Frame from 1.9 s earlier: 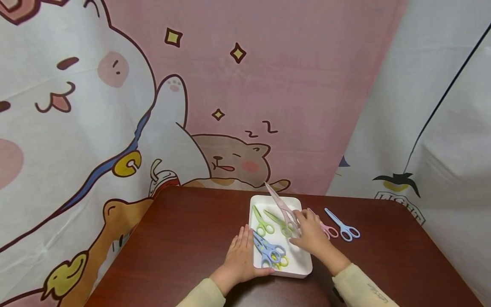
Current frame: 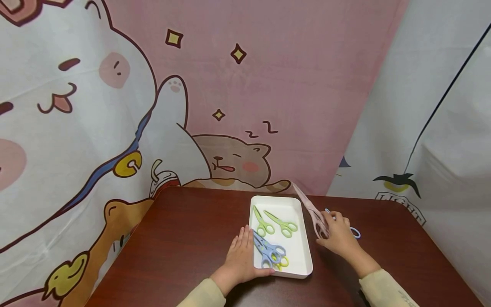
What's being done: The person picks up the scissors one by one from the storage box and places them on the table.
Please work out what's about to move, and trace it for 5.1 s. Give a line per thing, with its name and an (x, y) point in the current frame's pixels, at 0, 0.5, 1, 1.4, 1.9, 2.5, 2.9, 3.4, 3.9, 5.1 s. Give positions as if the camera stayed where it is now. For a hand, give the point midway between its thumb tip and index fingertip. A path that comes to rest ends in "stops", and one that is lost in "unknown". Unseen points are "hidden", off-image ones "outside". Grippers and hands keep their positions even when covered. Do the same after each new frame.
large pale pink scissors: (313, 211) (317, 211) (324, 210) (331, 209) (339, 210) (350, 213) (356, 216) (363, 218) (365, 222) (363, 224)
right hand: (325, 226) (330, 226) (337, 228) (344, 227) (353, 228) (366, 233) (374, 236) (381, 238) stops

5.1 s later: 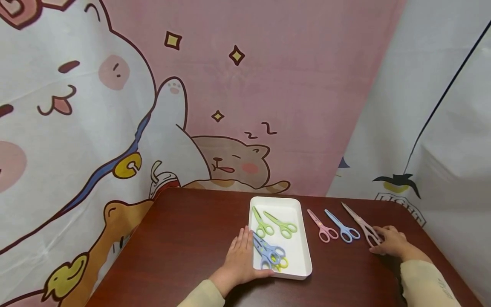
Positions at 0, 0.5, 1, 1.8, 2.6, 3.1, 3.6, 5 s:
right hand: (378, 240) (378, 240) (379, 237) (350, 220) (314, 215) (294, 215) (284, 219) (287, 234)

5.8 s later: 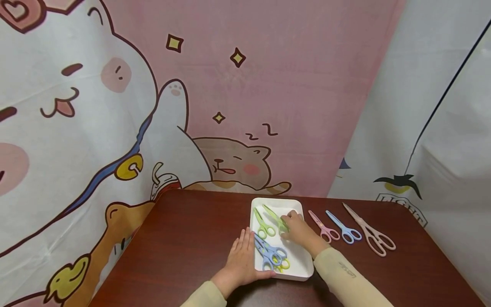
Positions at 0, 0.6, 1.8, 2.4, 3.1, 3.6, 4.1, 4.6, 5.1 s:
green scissors: (278, 219) (282, 215) (298, 210) (311, 210) (318, 212) (326, 213) (336, 214) (346, 216) (355, 218)
right hand: (287, 228) (290, 223) (307, 219) (318, 219) (326, 221) (334, 223) (343, 224) (354, 226) (364, 229)

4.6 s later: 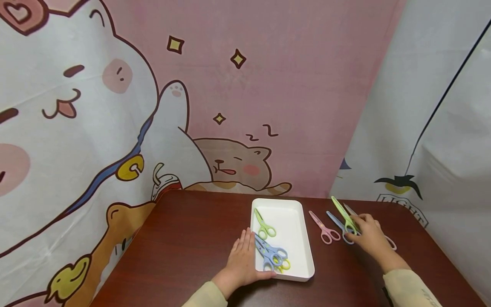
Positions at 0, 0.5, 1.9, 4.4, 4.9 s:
green scissors: (346, 217) (355, 218) (382, 223) hidden hidden
right hand: (355, 226) (365, 229) (393, 234) unknown

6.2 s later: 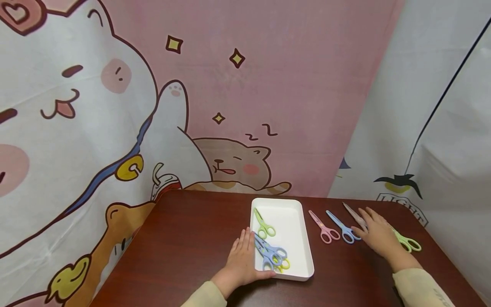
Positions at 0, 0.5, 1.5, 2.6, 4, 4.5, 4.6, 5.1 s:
right hand: (362, 219) (338, 219) (304, 231) (271, 222) (268, 231) (271, 230) stops

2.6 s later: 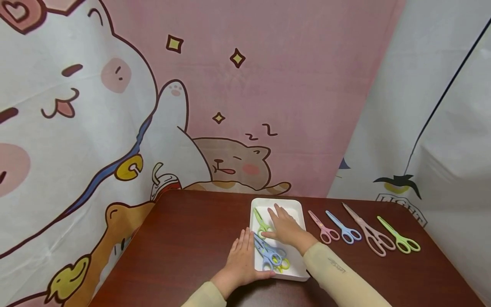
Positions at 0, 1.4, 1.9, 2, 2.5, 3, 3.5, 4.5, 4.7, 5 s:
light green scissors: (262, 223) (262, 222) (265, 222) (265, 222) (265, 220) (269, 210) (273, 205) (287, 199) (289, 200) (292, 201)
right hand: (271, 222) (268, 231) (271, 230) (271, 231) (273, 229) (276, 219) (280, 213) (292, 209) (295, 209) (299, 212)

